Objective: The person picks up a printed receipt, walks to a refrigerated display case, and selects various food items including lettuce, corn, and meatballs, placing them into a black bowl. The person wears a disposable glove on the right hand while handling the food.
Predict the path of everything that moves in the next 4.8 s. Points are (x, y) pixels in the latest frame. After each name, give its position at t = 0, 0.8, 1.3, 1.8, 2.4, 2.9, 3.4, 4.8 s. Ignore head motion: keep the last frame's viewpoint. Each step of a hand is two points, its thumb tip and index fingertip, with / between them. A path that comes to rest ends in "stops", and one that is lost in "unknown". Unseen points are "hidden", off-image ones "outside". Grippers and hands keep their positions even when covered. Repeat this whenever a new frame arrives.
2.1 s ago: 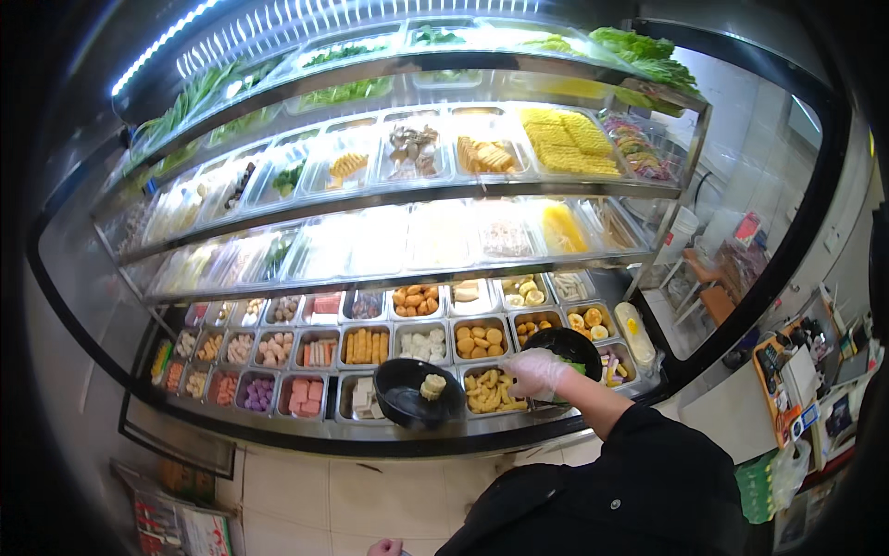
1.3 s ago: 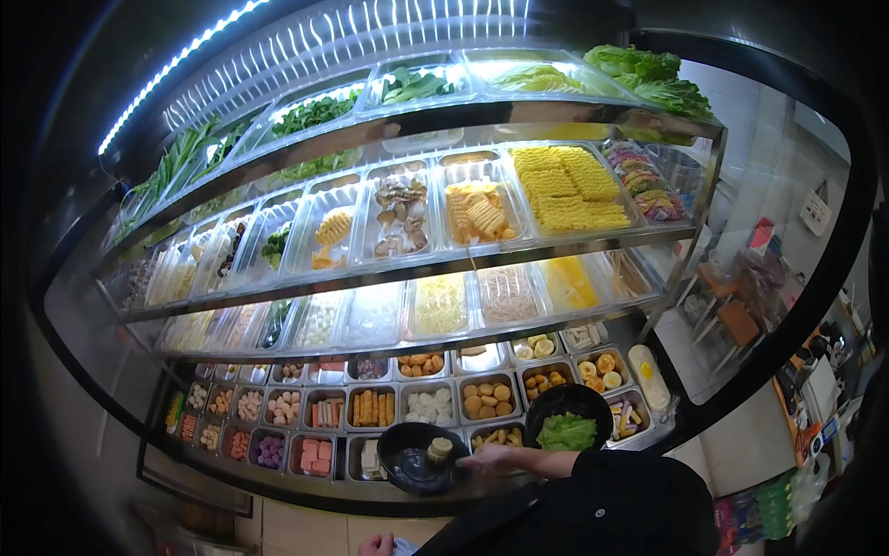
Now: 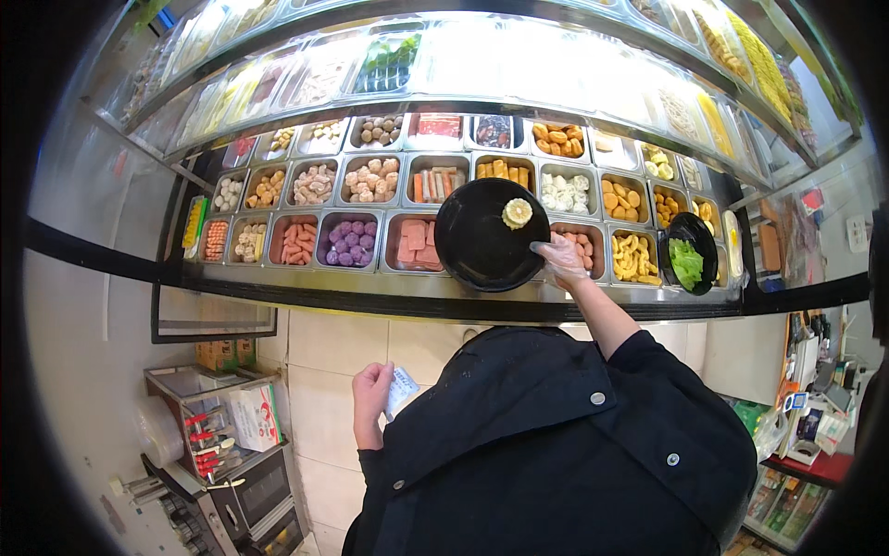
black bowl: (492, 235) (458, 224) stops
printed receipt: (400, 391) (417, 376) (426, 379) (431, 381) (423, 264) (431, 231) (406, 255) (418, 363)
corn cob piece: (517, 213) (483, 201) (483, 201) (483, 201) (483, 201) (479, 204) (446, 225) (446, 225)
plastic-wrapped dark meat: (495, 132) (495, 132) (490, 133) (487, 159) (500, 172) (500, 183) (456, 211) (459, 207)
left hand: (391, 363)/(393, 377) (391, 362)/(398, 375) (393, 372)/(403, 382) (398, 374)/(407, 384) (474, 247)/(472, 223) (483, 225)/(464, 208) (419, 264)/(392, 242) (419, 349)/(407, 343)
right hand: (533, 248)/(529, 240) (500, 143)/(499, 135) (496, 139)/(491, 135) (495, 149)/(493, 136) (507, 160)/(499, 149) (506, 176)/(496, 164) (465, 197)/(457, 192) (445, 128)/(446, 124)

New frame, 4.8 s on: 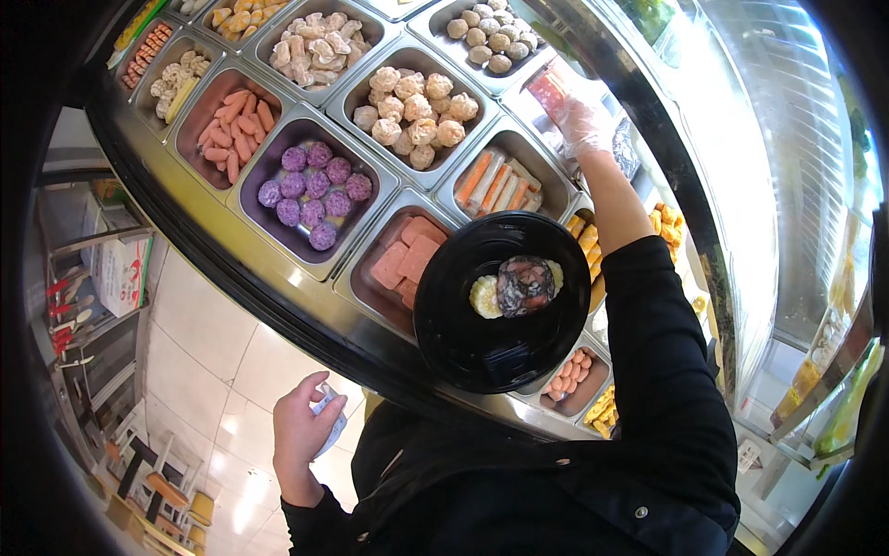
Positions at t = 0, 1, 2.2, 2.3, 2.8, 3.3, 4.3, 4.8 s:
black bowl: (501, 302) (501, 302) (501, 302) (501, 302) (505, 289) (365, 200) (281, 190) (281, 190)
printed receipt: (329, 418) (328, 420) (318, 427) (316, 427) (241, 417) (182, 419) (126, 300) (119, 288)
corn cob piece: (486, 296) (486, 296) (486, 296) (486, 296) (482, 285) (340, 206) (259, 176) (259, 176)
plastic-wrapped dark meat: (526, 285) (526, 285) (526, 285) (526, 285) (521, 273) (387, 209) (297, 150) (297, 150)
bacon slice: (550, 92) (551, 93) (578, 214) (550, 302) (519, 287) (380, 202) (290, 156) (290, 156)
pale meat strips: hidden hidden hidden hidden hidden hidden (327, 44) (370, 48)
left hand: (338, 402)/(323, 376) (340, 399)/(323, 376) (331, 405)/(313, 384) (329, 402)/(311, 379) (249, 400)/(237, 373) (185, 394)/(180, 385) (143, 269)/(142, 272) (136, 259)/(136, 259)
right hand: (558, 108)/(562, 102) (554, 106)/(561, 106) (592, 206)/(583, 193) (562, 284)/(557, 273) (538, 316)/(542, 322) (404, 268)/(415, 249) (332, 42)/(340, 35) (373, 48)/(381, 42)

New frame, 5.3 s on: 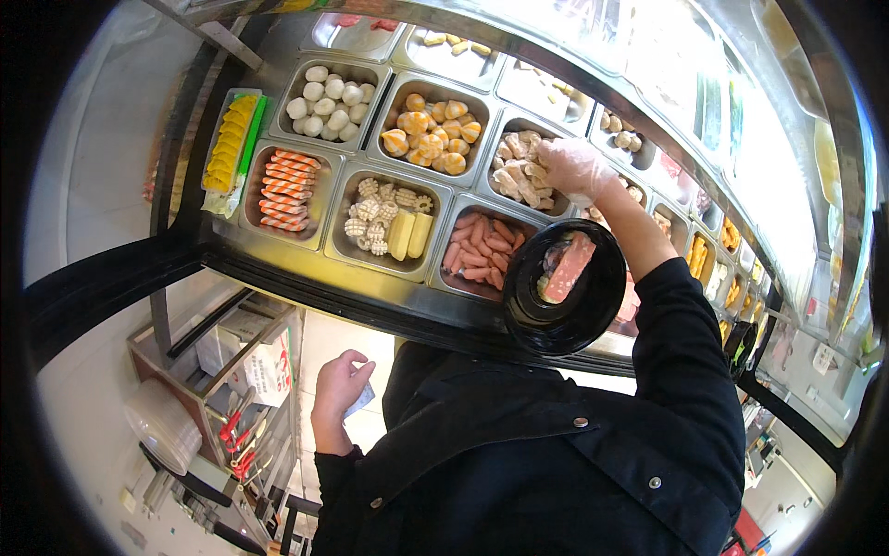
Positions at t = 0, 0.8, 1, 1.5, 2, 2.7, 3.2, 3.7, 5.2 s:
printed receipt: (360, 398) (335, 386) (331, 386) (319, 389) (317, 381) (322, 386) (324, 390) (335, 388) (304, 379)
pale meat strips: (546, 164) (570, 243) (520, 292) stops
orange striped fish ball: hidden hidden hidden (464, 111) (457, 110) (446, 135) (504, 173) (540, 263) (529, 259)
left hand: (371, 366)/(362, 363) (348, 354)/(341, 350) (342, 354)/(334, 351) (327, 359)/(322, 356) (326, 350)/(320, 347) (331, 358)/(325, 355) (335, 358)/(329, 356) (347, 357)/(340, 355) (313, 350)/(308, 348)
right hand: (552, 166)/(549, 158) (566, 234)/(569, 234) (529, 167)/(536, 165) (475, 117)/(473, 103) (462, 112)/(464, 112) (455, 146)/(442, 124) (496, 169)/(494, 165) (560, 270)/(559, 269) (548, 205)/(548, 205)

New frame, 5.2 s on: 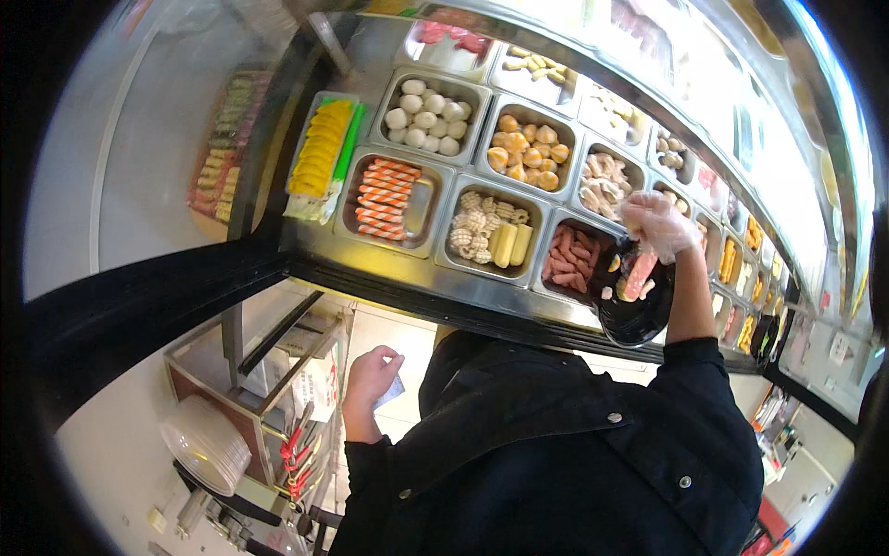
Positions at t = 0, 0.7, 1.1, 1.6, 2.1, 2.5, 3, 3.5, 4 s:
printed receipt: (390, 389) (422, 388) (443, 399) (420, 400) (372, 390) (361, 382) (359, 378) stops
left hand: (401, 360)/(393, 358) (439, 355)/(427, 354) (457, 368)/(445, 366) (429, 370)/(422, 369) (380, 359)/(376, 360) (372, 351)/(368, 351) (371, 349)/(365, 348) unknown
right hand: (627, 218)/(625, 218) (645, 284)/(636, 277) (635, 279)/(637, 277) (467, 133)/(469, 124) (420, 110)/(420, 105) (437, 112)/(431, 104) (434, 130)/(425, 113) (458, 116)/(461, 109) (453, 118)/(460, 111)

